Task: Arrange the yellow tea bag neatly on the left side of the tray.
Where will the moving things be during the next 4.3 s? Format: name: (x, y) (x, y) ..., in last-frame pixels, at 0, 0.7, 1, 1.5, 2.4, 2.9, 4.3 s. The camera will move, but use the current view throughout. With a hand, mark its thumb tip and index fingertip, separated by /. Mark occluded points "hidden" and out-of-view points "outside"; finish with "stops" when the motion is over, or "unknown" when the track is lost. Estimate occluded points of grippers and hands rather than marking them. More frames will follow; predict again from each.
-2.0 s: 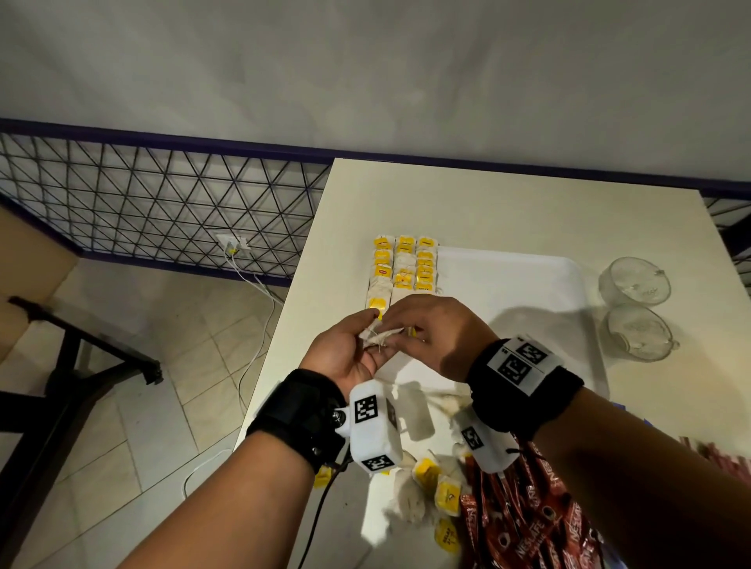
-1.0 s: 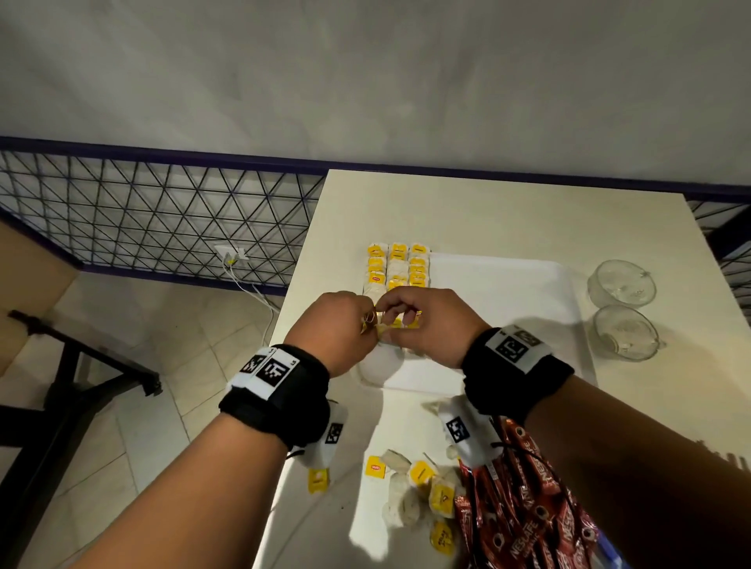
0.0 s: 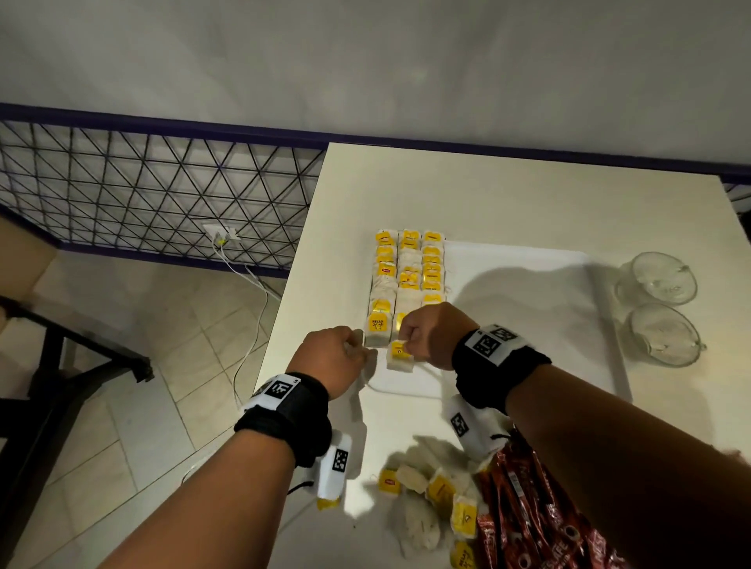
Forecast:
white tea bag: hidden (335, 339) (352, 347) (365, 331) (378, 342) stops
bunch of yellow-tagged tea bags: (432, 507) (432, 507) (432, 507) (432, 507) (432, 507) (432, 507) (446, 522)
left hand: (359, 345)/(357, 347) (324, 306)/(357, 325) (345, 323)/(373, 325) (364, 343)/(363, 326) (343, 337)/(343, 352) (360, 361)/(356, 366) (436, 559)/(470, 479)
right hand: (405, 343)/(401, 339) (381, 321)/(381, 321) (370, 353)/(350, 330) (369, 315)/(373, 334) (379, 331)/(377, 330) (376, 325)/(382, 314) (464, 459)/(464, 452)

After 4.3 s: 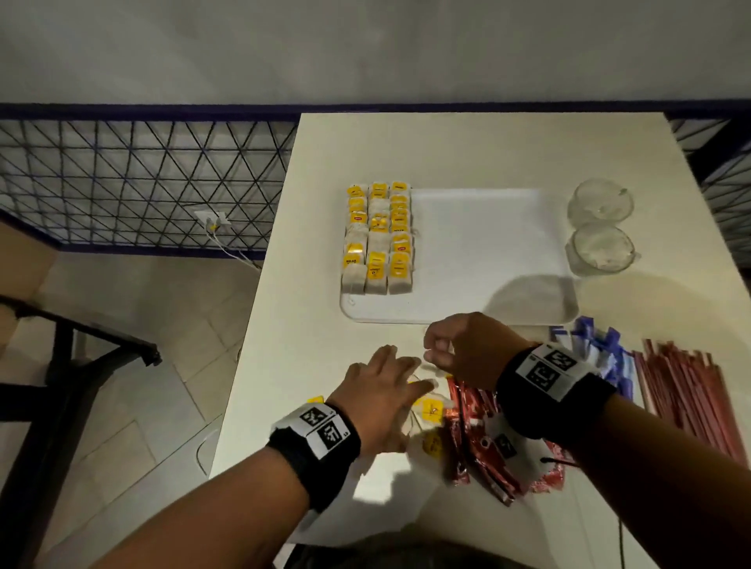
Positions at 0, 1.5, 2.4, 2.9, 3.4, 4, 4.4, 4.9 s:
bunch of yellow-tagged tea bags: (420, 422) (368, 361) (349, 307) (357, 305) (340, 305) (335, 310) (316, 304) (317, 257)
tea bag with yellow tag: hidden (385, 308) (392, 290) (383, 296) (403, 295) (399, 283) hidden hidden
left hand: (408, 442)/(435, 377) (375, 298)/(393, 309) (381, 289)/(389, 290) (394, 301)/(391, 307) (369, 303)/(367, 305) (361, 306)/(357, 307) (299, 239)/(321, 272) (288, 188)/(319, 222)
right hand: (424, 354)/(426, 351) (379, 318)/(377, 312) (401, 267)/(393, 273) (389, 292)/(382, 287) (404, 288)/(404, 285) (400, 277)/(405, 271) (375, 281)/(372, 279) (358, 293)/(352, 296)

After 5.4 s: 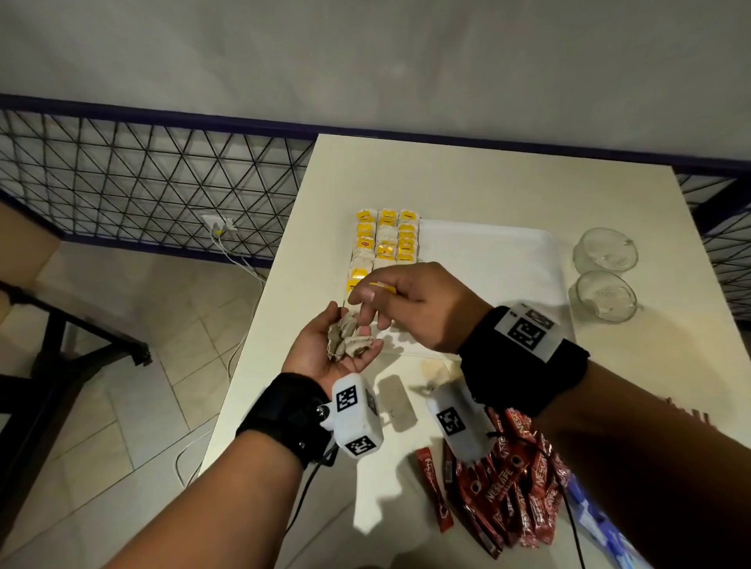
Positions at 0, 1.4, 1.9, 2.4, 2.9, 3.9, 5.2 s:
bunch of yellow-tagged tea bags: (347, 337) (359, 295) (347, 307) (331, 310) (330, 314) (348, 337) (347, 327)
tea bag with yellow tag: hidden (396, 287) (373, 305) (375, 320) (377, 309) hidden (375, 312)
left hand: (341, 302)/(354, 307) (400, 275)/(401, 295) (376, 314)/(367, 321) (343, 314)/(347, 318) (343, 316)/(352, 314) (310, 257)/(385, 312) (342, 295)/(355, 310)
right hand: (361, 287)/(354, 304) (395, 263)/(372, 243) (369, 310)/(366, 298) (374, 305)/(373, 306) (377, 298)/(376, 298) (350, 329)/(336, 303) (362, 222)/(361, 223)

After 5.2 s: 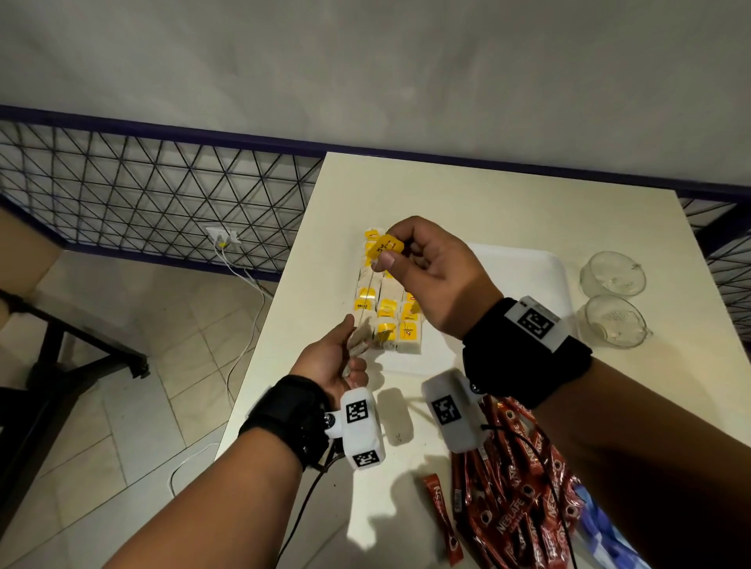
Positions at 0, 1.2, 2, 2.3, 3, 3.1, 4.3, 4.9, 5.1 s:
bunch of yellow-tagged tea bags: (356, 350) (363, 327) hidden hidden hidden hidden hidden hidden hidden
tea bag with yellow tag: hidden (384, 302) (362, 309) (360, 334) (357, 324) (356, 324) hidden hidden hidden
left hand: (351, 316)/(364, 332) (367, 294)/(377, 309) (353, 306)/(354, 322) (336, 319)/(336, 334) (349, 346)/(342, 354) (344, 341)/(339, 349) (404, 315)/(407, 307) (382, 300)/(407, 294) (416, 315)/(417, 290)
right hand: (379, 250)/(379, 251) (388, 307)/(396, 295) (365, 306)/(365, 303) (361, 328)/(360, 324) (358, 316)/(361, 310) (357, 312)/(363, 304) (424, 296)/(417, 305) (409, 304)/(407, 297) (405, 298)/(403, 296)

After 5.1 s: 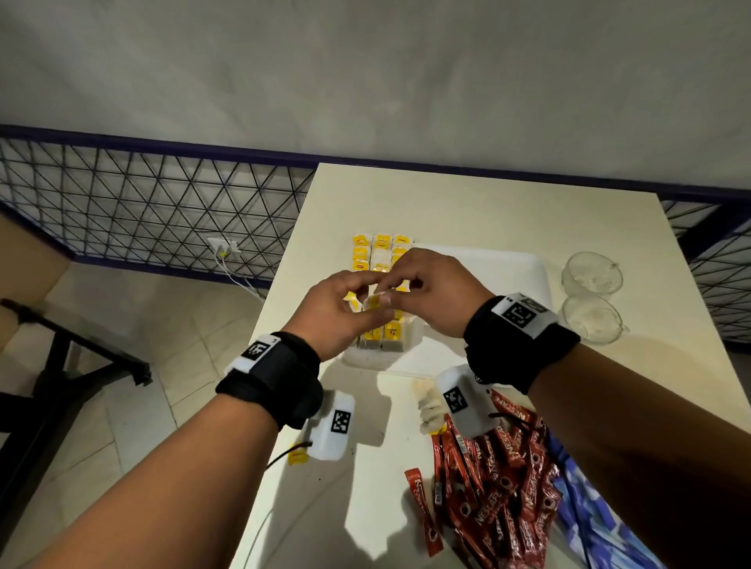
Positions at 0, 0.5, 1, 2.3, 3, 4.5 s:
tea bag with yellow tag: (379, 300) (379, 303) (386, 343) stops
white tea bag: hidden hidden hidden (340, 332) (346, 308) (369, 338)
left hand: (391, 311)/(391, 287) (388, 315)/(384, 309) (347, 334)/(344, 329) (299, 291)/(356, 302) (365, 316)/(362, 324) (436, 402)/(428, 396)
right hand: (378, 295)/(376, 293) (384, 295)/(379, 296) (389, 343)/(390, 339) (370, 311)/(362, 310) (354, 300)/(352, 300) (447, 351)/(454, 353)

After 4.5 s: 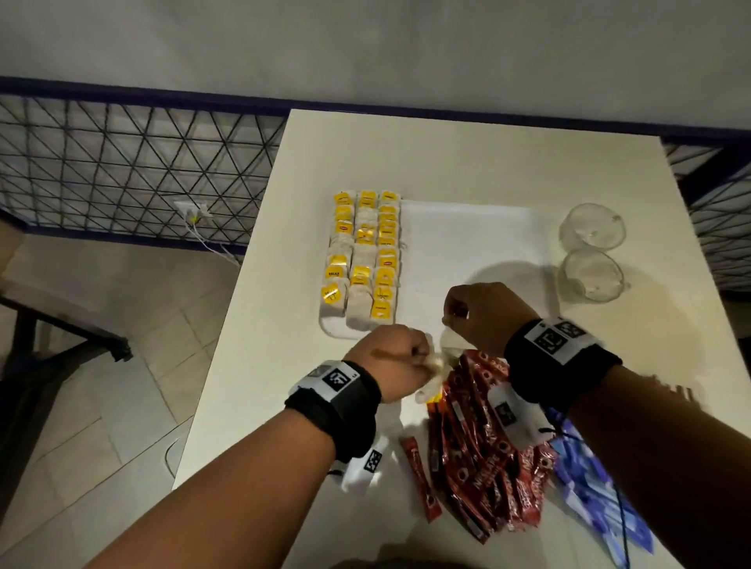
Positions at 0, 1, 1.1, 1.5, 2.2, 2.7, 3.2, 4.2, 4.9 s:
small bunch of white tea bags: (434, 375) (368, 324) (359, 324) (348, 321) (324, 349) (317, 342) hidden hidden hidden
white tea bag: hidden hidden hidden hidden (361, 289) (352, 316) (335, 301) (334, 311) (333, 303)
left hand: (432, 372)/(423, 366) (373, 329)/(377, 329) (360, 322)/(375, 314) (349, 315)/(367, 311) (323, 286)/(335, 308) (337, 307)/(345, 323) (344, 299)/(339, 314) (303, 315)/(300, 319) (312, 313)/(319, 310)
right hand: (442, 317)/(450, 320) (426, 323)/(422, 317) (418, 316)/(410, 304) (347, 343)/(335, 314) (374, 270)/(375, 281) (344, 333)/(340, 308) (340, 296)/(333, 297) (332, 300)/(330, 301) (349, 292)/(352, 288)

